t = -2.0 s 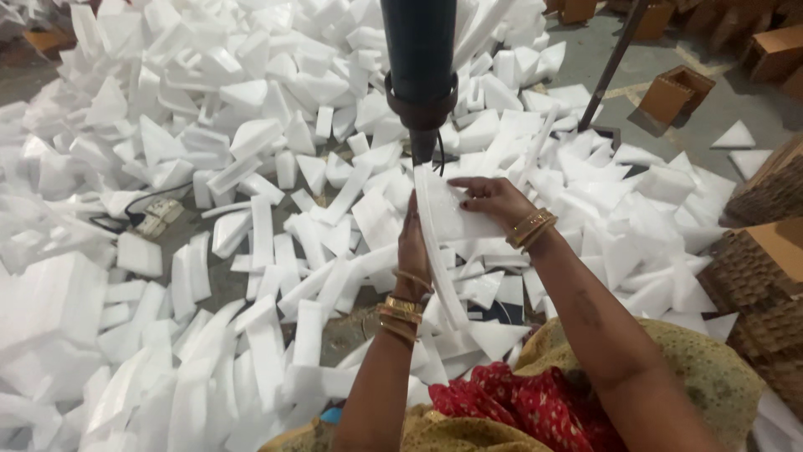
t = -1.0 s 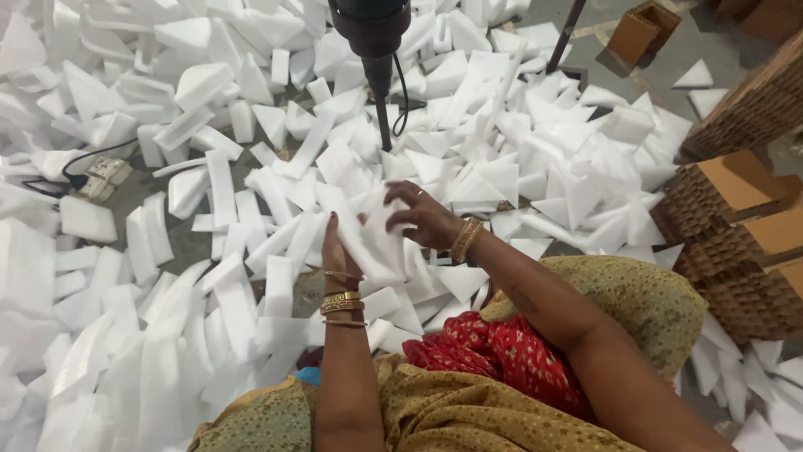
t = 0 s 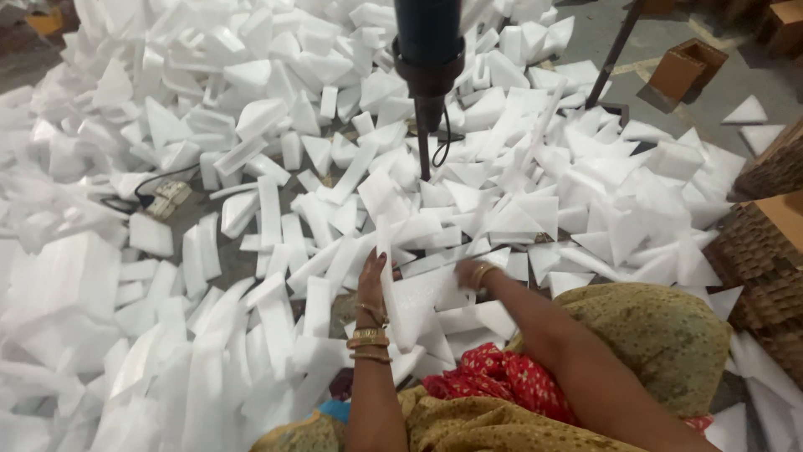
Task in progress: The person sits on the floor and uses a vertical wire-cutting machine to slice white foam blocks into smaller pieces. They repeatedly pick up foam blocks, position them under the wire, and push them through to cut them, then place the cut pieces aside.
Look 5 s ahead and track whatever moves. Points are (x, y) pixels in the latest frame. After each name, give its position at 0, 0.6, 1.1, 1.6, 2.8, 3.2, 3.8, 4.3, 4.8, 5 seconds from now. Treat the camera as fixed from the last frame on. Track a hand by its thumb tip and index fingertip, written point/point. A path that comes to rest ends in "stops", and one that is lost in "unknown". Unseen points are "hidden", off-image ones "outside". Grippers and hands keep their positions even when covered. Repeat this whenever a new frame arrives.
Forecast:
long white foam strip: (389, 284) (431, 273) (454, 269) (451, 269) (442, 274) (447, 279) (443, 263) (439, 264) (427, 262) (424, 260)
white foam triangle: (418, 296) (466, 291) (489, 284) (487, 286) (477, 287) (480, 293) (473, 285) (470, 286) (462, 282) (456, 278)
white foam triangle: hidden (444, 227) (476, 228) (471, 235) (462, 233) (468, 240) (473, 230) (469, 227) (459, 227) (452, 222)
left hand: (383, 258)/(382, 246) (420, 246)/(411, 226) (452, 245)/(439, 217) (450, 243)/(435, 218) (432, 245)/(422, 221) (440, 252)/(425, 225) (443, 264)/(433, 238) (440, 265)/(428, 239) (422, 259)/(418, 240) (417, 259)/(414, 241)
right hand: (456, 289)/(458, 281) (450, 267)/(429, 231) (481, 233)/(469, 193) (479, 235)/(463, 202) (468, 231)/(446, 200) (467, 238)/(446, 203) (474, 230)/(461, 192) (480, 246)/(460, 197) (479, 236)/(463, 197) (478, 228)/(468, 196)

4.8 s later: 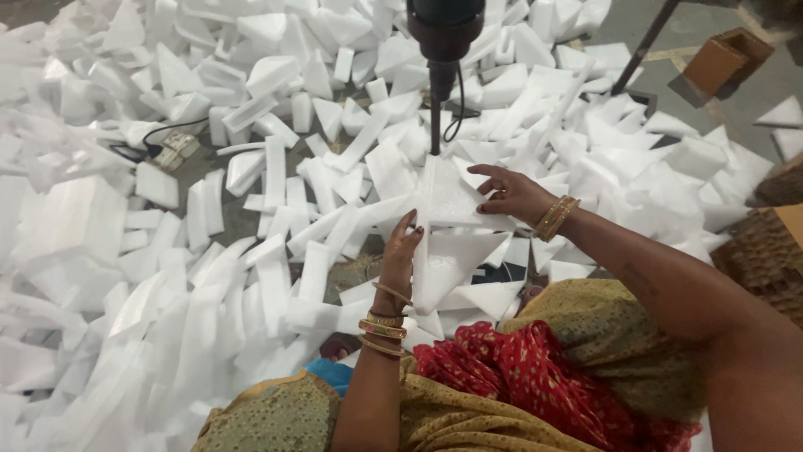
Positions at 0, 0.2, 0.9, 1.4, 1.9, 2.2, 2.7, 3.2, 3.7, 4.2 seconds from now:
long white foam strip: (424, 235) (421, 232) (407, 227) (398, 237) (31, 291) hidden hidden hidden hidden hidden
white foam triangle: (458, 257) (453, 253) (443, 245) (435, 245) (52, 241) hidden hidden hidden hidden hidden
white foam triangle: (460, 201) (454, 195) (431, 186) (414, 195) outside hidden hidden hidden hidden hidden
long white foam strip: (339, 319) (339, 319) (339, 319) (339, 319) (339, 319) (339, 319) (339, 319) (339, 319) (417, 269) (411, 269)
white foam triangle: hidden hidden hidden hidden hidden hidden hidden hidden (466, 222) (450, 214)
left hand: (419, 231)/(418, 211) (415, 230)/(413, 212) (397, 228)/(397, 215) (386, 233)/(397, 228) (84, 284)/(90, 287) (189, 244)/(202, 241) (398, 285)/(378, 266) (374, 321)/(365, 320) (404, 242)/(389, 247) (410, 202)/(409, 177)
right hand: (481, 212)/(468, 170) (480, 203)/(474, 170) (477, 214)/(468, 211) (473, 211)/(470, 203) (508, 258)/(496, 245) (503, 260)/(488, 246) (482, 262)/(477, 244) (501, 311)/(496, 288) (472, 228)/(478, 218) (462, 219)/(451, 184)

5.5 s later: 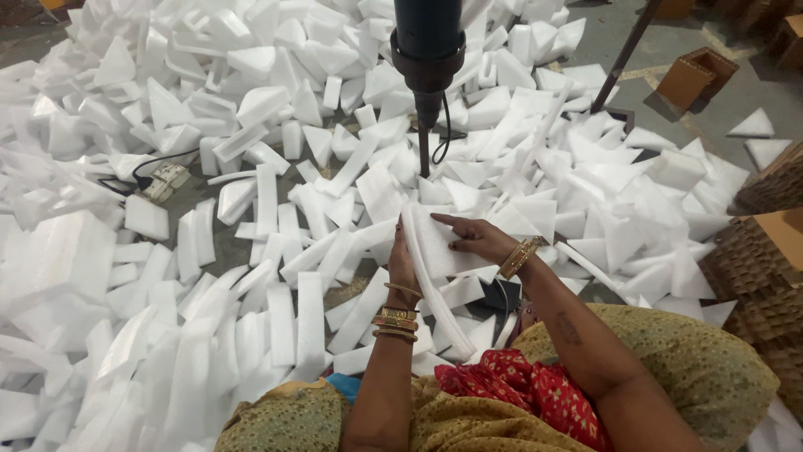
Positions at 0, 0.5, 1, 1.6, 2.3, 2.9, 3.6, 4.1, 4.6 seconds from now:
long white foam strip: (429, 284) (435, 241) (439, 224) (420, 279) (339, 275) (352, 285) (384, 266) (395, 264) (396, 268)
white foam triangle: (445, 249) (447, 205) (457, 186) (442, 245) (375, 268) (388, 289) (417, 281) (430, 283) (430, 278)
white foam triangle: hidden hidden hidden hidden hidden hidden (422, 202) (411, 231) (417, 228)
left hand: (397, 227)/(415, 213) (403, 179)/(426, 170) (412, 160)/(429, 146) (394, 223)/(392, 203) (324, 255)/(321, 244) (337, 258)/(330, 247) (378, 243)/(367, 231) (388, 238)/(373, 219) (390, 237)/(378, 218)
right hand: (449, 249)/(434, 215) (455, 203)/(440, 170) (460, 182)/(444, 149) (441, 239)/(420, 206) (438, 244)/(434, 228) (411, 313)/(393, 308) (443, 218)/(448, 196) (428, 259)/(413, 232) (434, 229)/(425, 211)

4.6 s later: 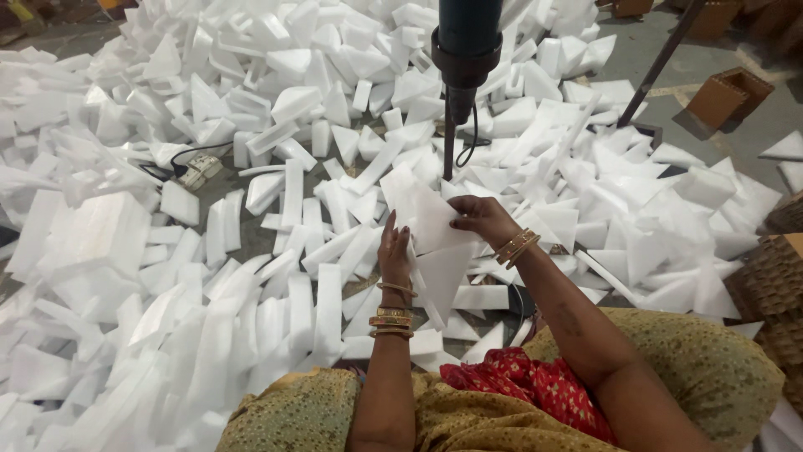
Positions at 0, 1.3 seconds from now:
white foam triangle: (434, 222) (448, 232)
left hand: (407, 230)/(396, 211) (413, 227)/(412, 209)

